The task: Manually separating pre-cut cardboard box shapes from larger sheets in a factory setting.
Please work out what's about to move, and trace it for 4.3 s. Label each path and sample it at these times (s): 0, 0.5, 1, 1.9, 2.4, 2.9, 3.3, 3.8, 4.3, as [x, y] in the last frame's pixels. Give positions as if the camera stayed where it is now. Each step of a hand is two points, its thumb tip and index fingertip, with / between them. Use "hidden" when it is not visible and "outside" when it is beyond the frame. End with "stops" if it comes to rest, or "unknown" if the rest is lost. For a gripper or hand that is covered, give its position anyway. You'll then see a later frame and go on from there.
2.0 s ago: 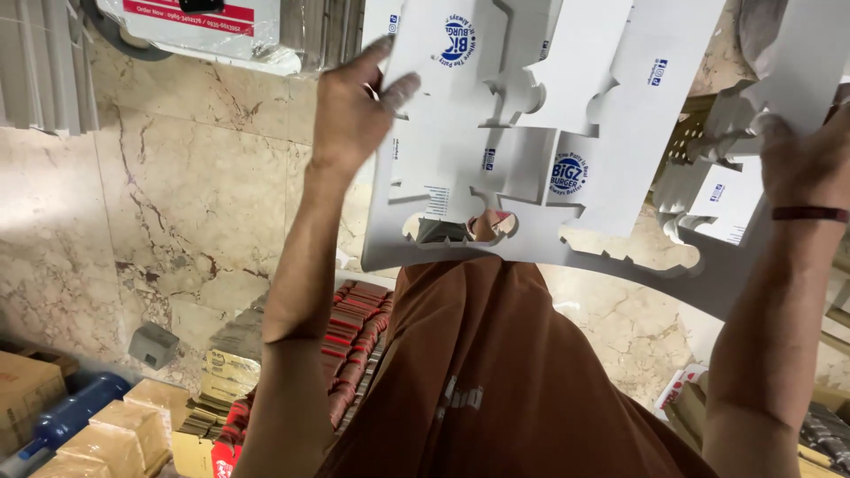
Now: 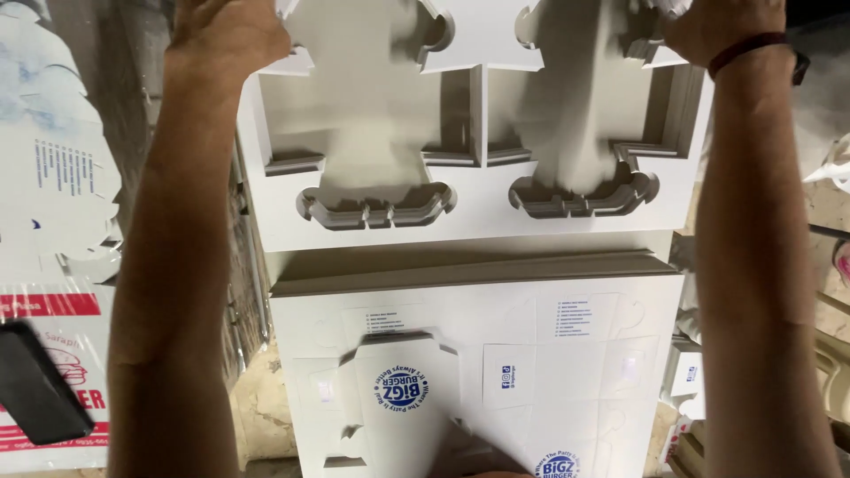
white cardboard offcut frame: [478, 86] [435, 109] [379, 139] stops
bunch of cut-out burger box blanks: [409, 432] [409, 432] [409, 432] [407, 417] outside outside outside [742, 343] [733, 343]
bunch of pre-cut Bigz Burger sheets: [511, 392] [511, 392] [511, 392] [511, 392] [511, 392] [511, 392] [511, 392] [511, 392] [469, 363]

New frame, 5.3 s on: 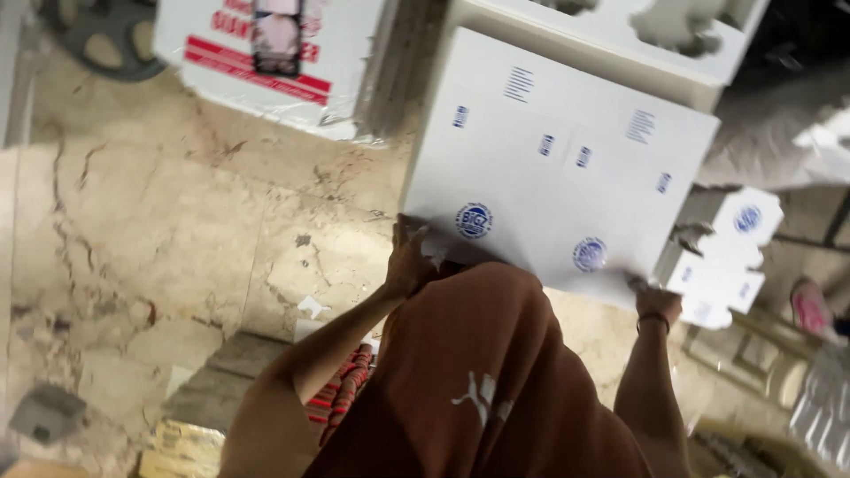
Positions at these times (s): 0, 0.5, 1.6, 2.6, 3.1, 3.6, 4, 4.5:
bunch of pre-cut Bigz Burger sheets: [558, 173] [551, 173] [536, 211] [638, 136] [630, 164] [524, 213] [519, 205] [521, 212]
left hand: [445, 252]/[426, 226] [447, 261]/[436, 229] [404, 276]/[400, 252] [472, 52]/[453, 7] [399, 178]/[427, 177] [423, 262]/[407, 243] [586, 318]/[598, 262] [585, 312]/[599, 262]
right hand: [637, 278]/[649, 295] [650, 288]/[653, 290] [617, 314]/[611, 313] outside outside [612, 325]/[603, 318] [584, 330]/[574, 327] [586, 333]/[569, 326]

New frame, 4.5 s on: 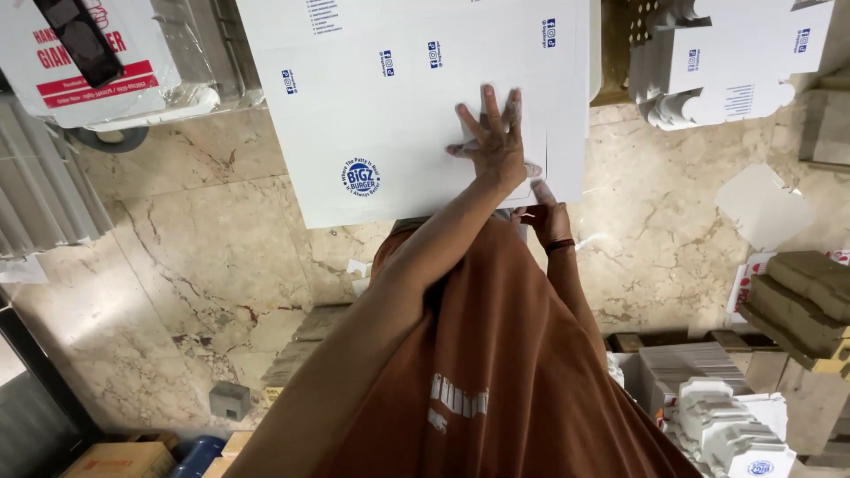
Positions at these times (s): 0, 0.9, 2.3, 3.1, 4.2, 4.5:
left hand: [536, 164]/[514, 96] [509, 153]/[513, 80] [499, 193]/[502, 186] [531, 161]/[514, 93] [515, 173]/[511, 93] [478, 167]/[509, 102]
right hand: [532, 188]/[522, 188] [547, 182]/[536, 197] [565, 180]/[563, 175] [559, 175]/[551, 167] [575, 177]/[559, 173] [565, 185]/[555, 175]

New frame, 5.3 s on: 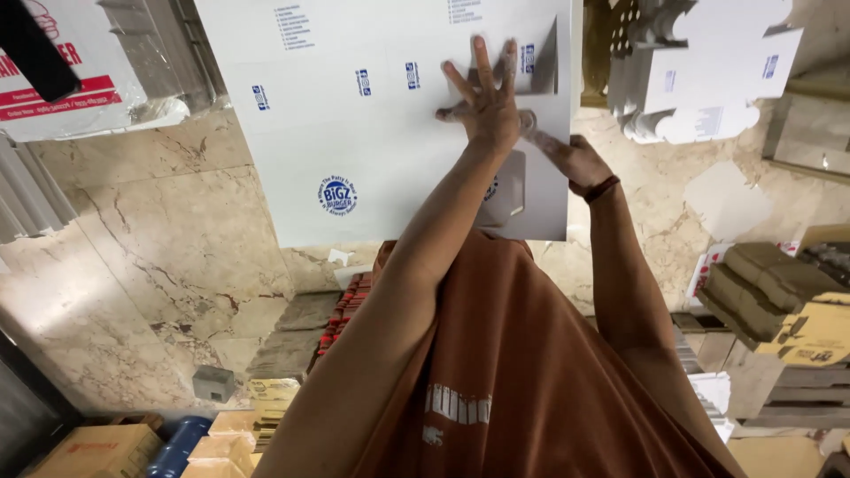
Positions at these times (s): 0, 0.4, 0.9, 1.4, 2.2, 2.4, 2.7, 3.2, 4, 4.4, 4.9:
bunch of pre-cut Bigz Burger sheets: [396, 96] [401, 91] [395, 96] [390, 99] [393, 103] [395, 99] [394, 114] [394, 126] [394, 124] [397, 133] [380, 119]
left hand: [508, 114]/[510, 38] [528, 126]/[523, 47] [507, 114]/[529, 70] [434, 187]/[456, 117] [440, 172]/[478, 109] [422, 166]/[448, 114] [359, 210]/[367, 148] [344, 187]/[368, 140] [340, 192]/[368, 142] [327, 177]/[360, 129] [306, 162]/[280, 115]
right hand: [550, 137]/[526, 124] [543, 128]/[556, 150] [543, 71]/[559, 88] [486, 233]/[477, 229] [428, 205]/[431, 193] [413, 205]/[411, 199] [371, 213]/[373, 225] [372, 208]/[383, 227] [373, 214]/[383, 233] [333, 221]/[330, 217] [304, 228]/[298, 219]

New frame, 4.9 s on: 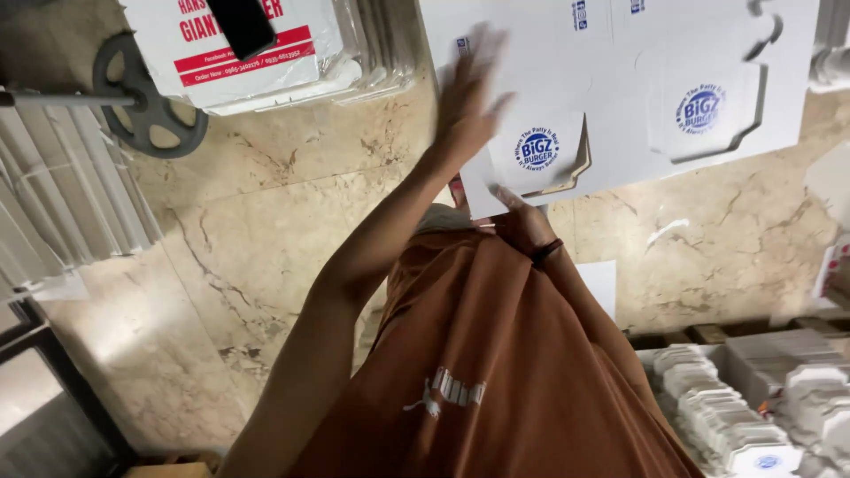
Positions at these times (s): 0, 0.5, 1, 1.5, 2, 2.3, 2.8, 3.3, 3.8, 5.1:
bunch of pre-cut Bigz Burger sheets: [611, 46] [619, 36] [631, 26] [616, 8] [592, 8] [604, 38] [629, 16] [615, 26] [617, 26] [631, 12]
left hand: [512, 107]/[503, 50] [487, 141]/[486, 153] [499, 131]/[508, 137] [464, 132]/[494, 132] [488, 127]/[513, 128] [539, 103]/[534, 111] [476, 169]/[488, 165] [515, 180]/[528, 176] [574, 86]/[529, 40] [577, 59]/[531, 13]
right hand: [497, 185]/[478, 182] [516, 146]/[533, 156] [511, 124]/[532, 144] [492, 100]/[513, 106] [472, 113]/[498, 117] [535, 140]/[524, 130] [541, 103]/[557, 115] [636, 115]/[658, 144] [618, 114]/[612, 121] [654, 97]/[647, 120]

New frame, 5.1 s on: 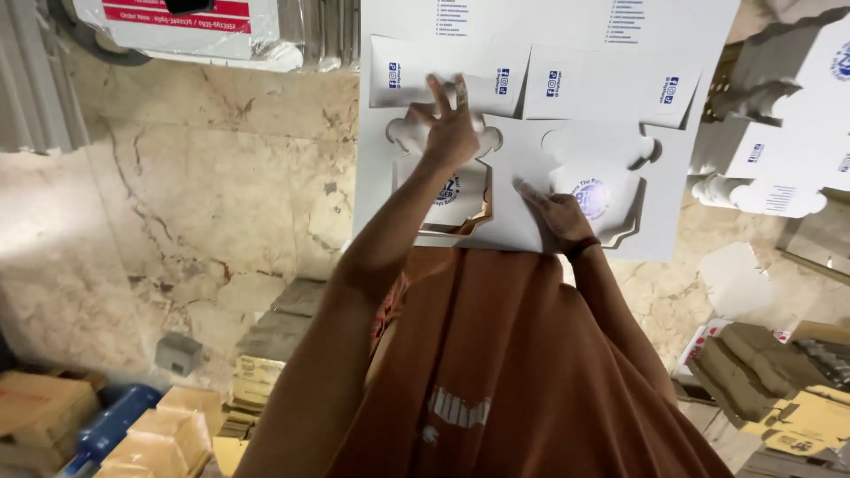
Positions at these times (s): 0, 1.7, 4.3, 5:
bunch of pre-cut Bigz Burger sheets: [527, 104] [534, 88] [527, 122] [528, 129]
left hand: [484, 125]/[452, 72] [489, 166]/[527, 168] [620, 250]/[618, 234] [356, 164]/[349, 149]
right hand: [520, 184]/[520, 197] [565, 158]/[571, 154] unknown

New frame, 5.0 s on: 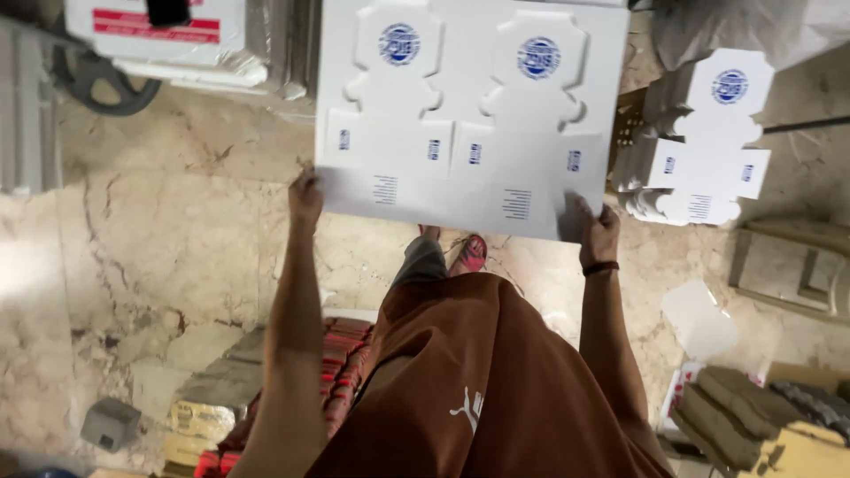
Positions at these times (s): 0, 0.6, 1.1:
left hand: [308, 164]/[303, 154] [468, 147]/[434, 95] [584, 167]/[531, 107]

